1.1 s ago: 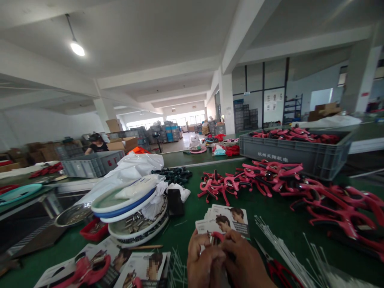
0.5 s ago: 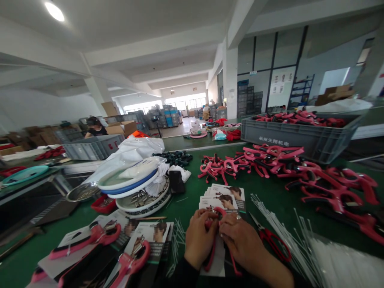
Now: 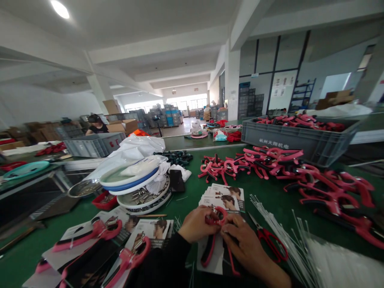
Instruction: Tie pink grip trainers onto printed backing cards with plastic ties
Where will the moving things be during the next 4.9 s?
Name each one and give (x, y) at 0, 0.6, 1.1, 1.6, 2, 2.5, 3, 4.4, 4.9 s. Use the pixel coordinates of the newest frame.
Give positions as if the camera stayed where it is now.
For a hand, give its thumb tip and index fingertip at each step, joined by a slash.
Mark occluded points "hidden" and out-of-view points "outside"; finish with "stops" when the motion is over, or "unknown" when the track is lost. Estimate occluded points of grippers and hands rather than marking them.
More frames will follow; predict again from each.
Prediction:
pink grip trainer: (218, 227) (219, 229) (220, 229) (221, 231) (229, 234) (232, 229) (235, 233) (231, 223) (228, 221)
printed backing card: (220, 242) (219, 242) (219, 236) (223, 237) (232, 236) (234, 235) (240, 236) (236, 231) (230, 226)
left hand: (220, 227)/(218, 220) (220, 223)/(219, 220) (206, 242)/(201, 236) (209, 244)/(213, 250) (210, 244)/(215, 249) (213, 233)/(216, 238) (213, 235)/(216, 233) (210, 230)/(211, 233) (213, 233)/(214, 235)
right hand: (224, 231)/(222, 236) (226, 234)/(223, 240) (240, 266)/(226, 250) (230, 250)/(226, 251) (249, 276)/(232, 259) (237, 253)/(226, 255) (232, 280)/(225, 282) (219, 225)/(217, 231) (217, 228)/(218, 239)

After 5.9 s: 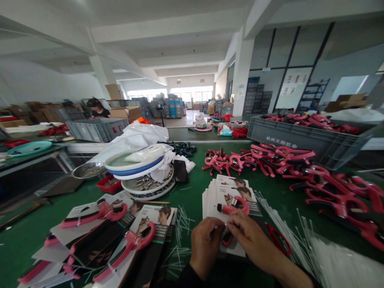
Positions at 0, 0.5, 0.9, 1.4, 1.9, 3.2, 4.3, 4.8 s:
pink grip trainer: (236, 214) (236, 214) (236, 214) (238, 213) (237, 211) (241, 217) (243, 221) (245, 224)
printed backing card: (238, 219) (237, 220) (237, 220) (239, 217) (238, 214) (243, 221) (248, 223) (253, 227)
left hand: (220, 225)/(224, 229) (220, 225)/(224, 231) (224, 230)/(225, 226) (219, 228)/(224, 232) (226, 234)/(232, 238) (232, 238)/(239, 232) (236, 240)/(242, 225) (237, 241)/(239, 213)
right hand: (228, 223)/(232, 236) (228, 223)/(232, 237) (229, 223)/(231, 233) (229, 233)/(224, 235) (232, 238)/(224, 238) (242, 233)/(247, 243) (255, 250)/(253, 252) (282, 247)/(275, 240)

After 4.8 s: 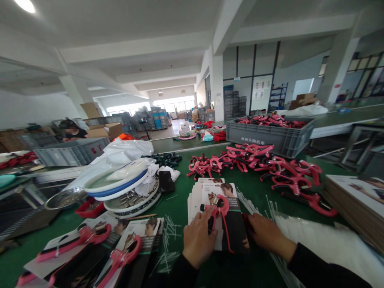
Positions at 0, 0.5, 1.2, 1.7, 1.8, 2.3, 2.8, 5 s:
pink grip trainer: (218, 216) (219, 232) (222, 219) (215, 217) (214, 217) (218, 217) (213, 221) (104, 266)
printed backing card: (224, 217) (227, 233) (228, 224) (222, 225) (221, 225) (224, 225) (221, 226) (116, 268)
red-handled scissors: (248, 222) (256, 218) (245, 213) (235, 210) (235, 210) (238, 213) (241, 214) hidden
left hand: (213, 232)/(213, 207) (214, 233)/(212, 211) (218, 219)/(222, 221) (216, 215)/(218, 222) (216, 214)/(218, 221) (216, 212)/(218, 218) (196, 206)/(195, 202) outside/(82, 282)
right hand: (252, 230)/(248, 226) (259, 223)/(253, 217) (255, 212)/(243, 212) (241, 212)/(229, 209) (241, 212)/(230, 210) (242, 216)/(235, 217) (245, 229)/(239, 218) unknown

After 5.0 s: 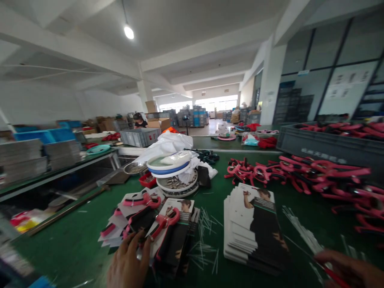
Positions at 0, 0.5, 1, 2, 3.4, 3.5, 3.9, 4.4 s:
pink grip trainer: (164, 226) (172, 214) (182, 199) stops
printed backing card: (170, 233) (179, 216) (189, 197) stops
red-handled scissors: hidden (298, 256) (296, 269) stops
printed backing card: (259, 224) (259, 224) (259, 224) (252, 222) (252, 219) (253, 219) (253, 217) (251, 216)
white plastic zip tie: hidden hidden hidden (303, 237) (290, 214) (289, 214) (281, 218) (272, 218)

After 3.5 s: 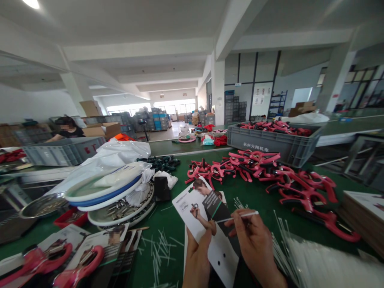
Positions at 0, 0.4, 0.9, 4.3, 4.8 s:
printed backing card: (210, 230) (210, 227) (208, 228) hidden (213, 252)
white plastic zip tie: (238, 217) (233, 222) (226, 224) (197, 256) hidden
left hand: (209, 227)/(194, 215) (215, 229)/(201, 215) (210, 223)/(203, 214) unknown
right hand: (234, 218)/(235, 219) (223, 219)/(225, 226) (236, 219)/(237, 232) (209, 272)/(207, 267) unknown

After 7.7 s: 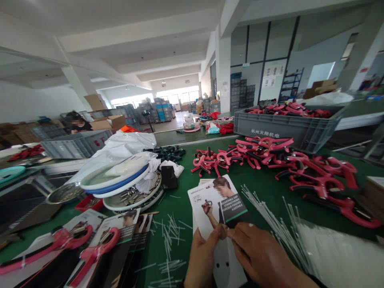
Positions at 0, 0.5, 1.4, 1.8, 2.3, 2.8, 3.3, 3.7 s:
printed backing card: (223, 228) (211, 233) (214, 234) (215, 232) (214, 226) (214, 221) (214, 221) (215, 216)
white plastic zip tie: hidden hidden (281, 236) (259, 197) (225, 224) (210, 247) (209, 255) (211, 251)
left hand: (221, 226)/(217, 215) (201, 218)/(181, 204) (197, 234)/(194, 219) (199, 241)/(193, 214) (207, 237)/(198, 215) (197, 223)/(202, 224) (205, 232)/(206, 243) (198, 225)/(202, 231)
right hand: (240, 245)/(226, 237) (269, 216)/(271, 216) (280, 219)/(282, 224) (272, 213)/(270, 212) (231, 245)/(230, 238) (222, 267)/(216, 258) (205, 259)/(210, 266) (221, 269)/(224, 276)

